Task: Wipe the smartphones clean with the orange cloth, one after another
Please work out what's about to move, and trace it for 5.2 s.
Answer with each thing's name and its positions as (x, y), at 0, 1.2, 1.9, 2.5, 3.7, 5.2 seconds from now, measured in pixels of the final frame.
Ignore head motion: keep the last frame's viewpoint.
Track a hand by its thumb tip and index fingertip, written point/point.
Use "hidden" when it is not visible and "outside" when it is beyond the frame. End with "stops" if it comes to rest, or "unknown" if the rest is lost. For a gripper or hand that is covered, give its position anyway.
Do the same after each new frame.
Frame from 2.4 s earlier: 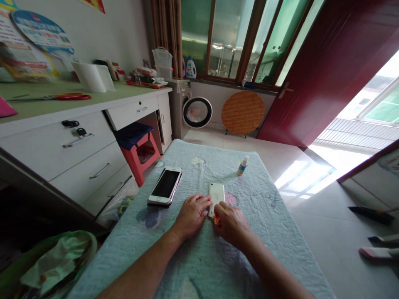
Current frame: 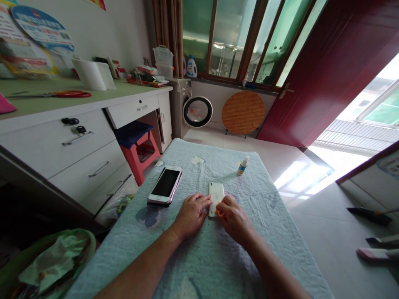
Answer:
orange cloth: (218, 213) (220, 198) (215, 194) (218, 196) (213, 207) (214, 181)
left hand: (206, 212)/(215, 202) (215, 219)/(216, 202) (217, 218)/(214, 200) (215, 218)/(216, 203) (214, 212)/(210, 203) (212, 217)/(217, 206)
right hand: (220, 213)/(218, 216) (219, 198)/(220, 199) (216, 195)/(212, 198) (219, 193)/(217, 194) (213, 213)/(212, 215) (218, 182)/(213, 184)

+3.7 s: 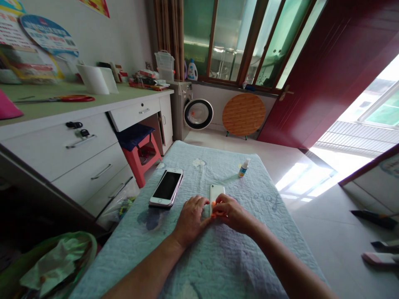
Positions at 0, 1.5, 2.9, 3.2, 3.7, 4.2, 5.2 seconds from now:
orange cloth: (214, 209) (215, 183) (228, 219) (226, 218) (223, 194) (223, 201) (222, 190)
left hand: (216, 215)/(211, 206) (214, 220)/(218, 209) stops
right hand: (214, 216)/(213, 218) (219, 184)/(214, 187) (234, 221)/(228, 225) (231, 220)/(224, 223) (225, 193)/(223, 194) (225, 202)/(222, 205) (222, 187)/(222, 189)

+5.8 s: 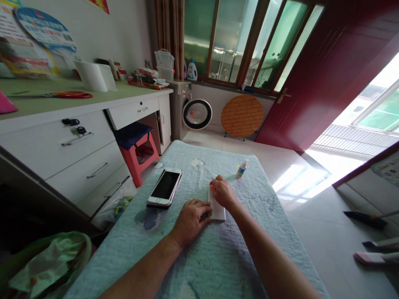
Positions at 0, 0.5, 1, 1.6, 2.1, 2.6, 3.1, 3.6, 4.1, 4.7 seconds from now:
orange cloth: (213, 188) (213, 185) (211, 191) (216, 200) (218, 209) (221, 220) (232, 206) (233, 206) (244, 199) (240, 205)
left hand: (214, 220)/(215, 211) (213, 220)/(215, 211) (213, 219)/(214, 211) (212, 217)/(210, 204) (210, 217)/(207, 194) (208, 219)/(212, 203) stops
right hand: (213, 186)/(210, 187) (214, 184)/(210, 187) (213, 191)/(208, 193) (217, 200)/(212, 203) (209, 196)/(205, 199) (220, 219)/(216, 223) (228, 205)/(225, 202) (229, 203)/(228, 202) (241, 198)/(239, 195) (232, 203)/(230, 200)

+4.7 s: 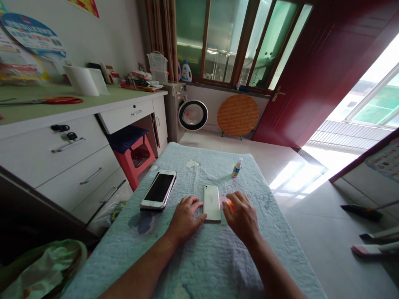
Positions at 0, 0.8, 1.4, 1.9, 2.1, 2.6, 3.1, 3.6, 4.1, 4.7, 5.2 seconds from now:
small white smartphone: (212, 203) (209, 199) (209, 199) (201, 200) (203, 202) (202, 204) (207, 205) (213, 202) (256, 191) stops
left hand: (206, 215)/(205, 205) (210, 220)/(207, 206) (207, 213)/(211, 201) (197, 200)/(199, 193) (194, 198)/(196, 192) (195, 200)/(195, 192) (198, 200)/(200, 194) (193, 198)/(193, 190) (195, 201)/(194, 192) stops
right hand: (226, 203)/(224, 200) (213, 207)/(218, 194) (214, 207)/(215, 198) (201, 214)/(205, 206) (199, 217)/(205, 206) (197, 222)/(206, 201) (202, 219)/(210, 200) (215, 215)/(218, 190) (253, 194)/(259, 185) (250, 199)/(258, 190) (250, 198)/(259, 188)

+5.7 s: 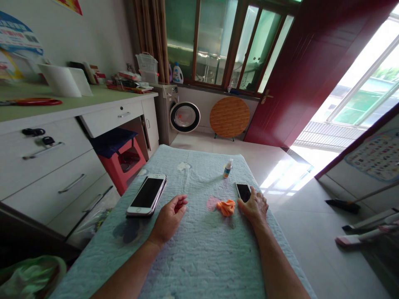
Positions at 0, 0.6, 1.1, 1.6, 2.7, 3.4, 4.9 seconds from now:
orange cloth: (225, 207) (225, 207) (221, 204) (213, 203) (210, 206) (210, 205) (201, 199)
white smartphone with round home button: (147, 194) (147, 194) (147, 194) (147, 194) (152, 189) (161, 184) (199, 204)
left hand: (187, 206)/(187, 197) (187, 206)/(187, 198) (186, 205)/(187, 196) (179, 200)/(181, 188) (157, 194)/(146, 181) (166, 190)/(156, 171) (201, 225)/(196, 199)
right hand: (241, 198)/(251, 188) (241, 197)/(251, 188) (222, 206)/(222, 207) (217, 200)/(215, 194) (209, 210)/(207, 202) (211, 208)/(209, 195) (208, 203)/(203, 203)

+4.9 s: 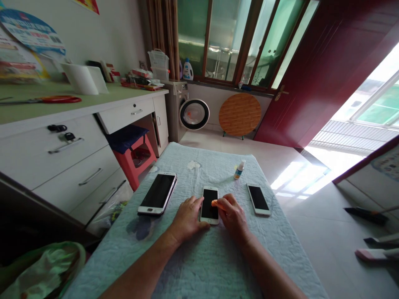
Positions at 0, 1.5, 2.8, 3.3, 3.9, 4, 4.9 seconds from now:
orange cloth: (215, 203) (211, 213) (216, 216) (217, 219) (218, 223) (216, 223) (219, 203)
left hand: (211, 227)/(207, 200) (211, 222)/(208, 198) (209, 232)/(205, 207) (208, 225)/(209, 209) (205, 225)/(210, 210) (206, 225)/(210, 209) (206, 226)/(210, 202)
right hand: (219, 206)/(214, 206) (218, 217)/(208, 215) (222, 221)/(212, 218) (207, 224)/(200, 226) (226, 226)/(217, 230) (223, 225)/(215, 228) (221, 205)/(217, 205)

